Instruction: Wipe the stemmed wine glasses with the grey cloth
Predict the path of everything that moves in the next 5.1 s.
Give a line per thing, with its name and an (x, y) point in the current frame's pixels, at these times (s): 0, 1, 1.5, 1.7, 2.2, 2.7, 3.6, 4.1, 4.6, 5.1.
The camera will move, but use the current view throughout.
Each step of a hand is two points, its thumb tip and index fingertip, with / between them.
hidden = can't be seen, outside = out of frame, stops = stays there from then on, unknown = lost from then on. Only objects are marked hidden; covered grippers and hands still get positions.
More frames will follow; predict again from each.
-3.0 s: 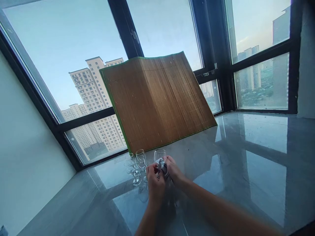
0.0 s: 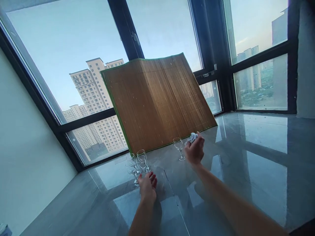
grey cloth: (193, 138) (161, 161) (162, 158) (163, 156) (165, 157) (164, 158) (163, 157) (161, 163) (160, 166) (160, 165)
stemmed wine glass: (144, 167) (151, 166) (156, 165) (157, 165) (159, 166) (159, 167) (159, 167) (158, 168) (156, 169) (155, 169)
right hand: (190, 142)/(196, 133) (164, 167)/(160, 149) (164, 163)/(158, 150) (166, 160)/(162, 147) (167, 160)/(164, 147) (167, 166)/(160, 153) (168, 163)/(164, 144) (165, 161)/(161, 150) (161, 169)/(157, 157) (159, 165)/(159, 154)

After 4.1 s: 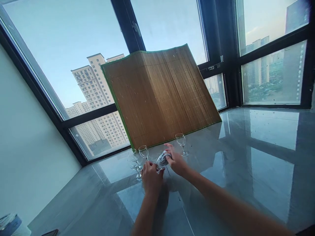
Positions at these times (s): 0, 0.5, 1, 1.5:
left hand: (161, 168)/(158, 169) (156, 168)/(157, 161) stops
right hand: (167, 156)/(163, 145) (163, 165)/(159, 153) (161, 160)/(161, 150) (167, 150)/(168, 145)

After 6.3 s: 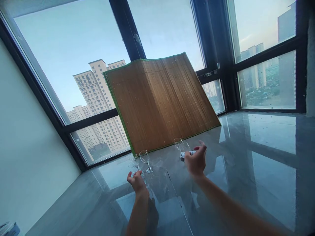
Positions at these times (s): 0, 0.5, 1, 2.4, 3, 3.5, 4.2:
grey cloth: (187, 155) (170, 165) (164, 170) (165, 170) (166, 160) (166, 161) (166, 166)
stemmed wine glass: hidden (141, 168) (155, 167) (159, 168) (150, 165) (153, 166) (152, 163)
right hand: (190, 152)/(198, 141) (173, 161)/(172, 150) (164, 166)/(164, 156) (170, 171)/(162, 156) (171, 160)/(171, 148) (164, 164)/(165, 151) (169, 167)/(167, 155)

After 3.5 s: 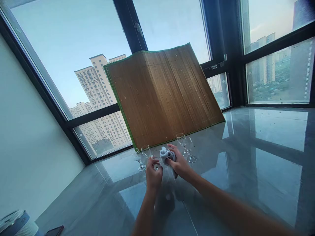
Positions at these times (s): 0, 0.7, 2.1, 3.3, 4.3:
grey cloth: (167, 156) (167, 160) (170, 162) (172, 164) (170, 166)
stemmed wine glass: (155, 161) (154, 158) (160, 157) (171, 149) (173, 147)
left hand: (160, 166)/(157, 158) (158, 158)/(155, 157) (166, 162)/(159, 156) (158, 171)/(157, 166) (147, 163)/(146, 162)
right hand: (165, 158)/(167, 146) (170, 162)/(169, 150) (167, 167)/(167, 158) (176, 164)/(174, 156) (176, 165)/(170, 159)

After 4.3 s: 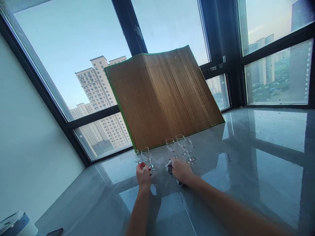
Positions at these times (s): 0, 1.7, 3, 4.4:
black smartphone: (55, 233) hidden outside hidden

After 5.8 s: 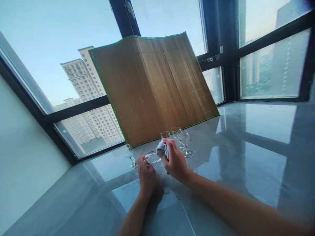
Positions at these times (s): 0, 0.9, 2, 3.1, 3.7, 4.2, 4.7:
grey cloth: (162, 149) (156, 164) (161, 165) (162, 166) (161, 163) (158, 157) (159, 154)
stemmed wine glass: (152, 157) (152, 163) (156, 162) (155, 163) (154, 160) (149, 160) (151, 159)
left hand: (147, 163)/(148, 158) (152, 166)/(150, 160) (164, 166)/(158, 155) (164, 165)/(157, 157) (159, 167)/(152, 152) (153, 164)/(145, 154) (157, 162)/(148, 156)
right hand: (165, 155)/(161, 140) (157, 171)/(150, 151) (159, 154)/(155, 153) (160, 153)/(155, 154) (160, 161)/(155, 150) (161, 158)/(158, 146) (164, 154)/(162, 141)

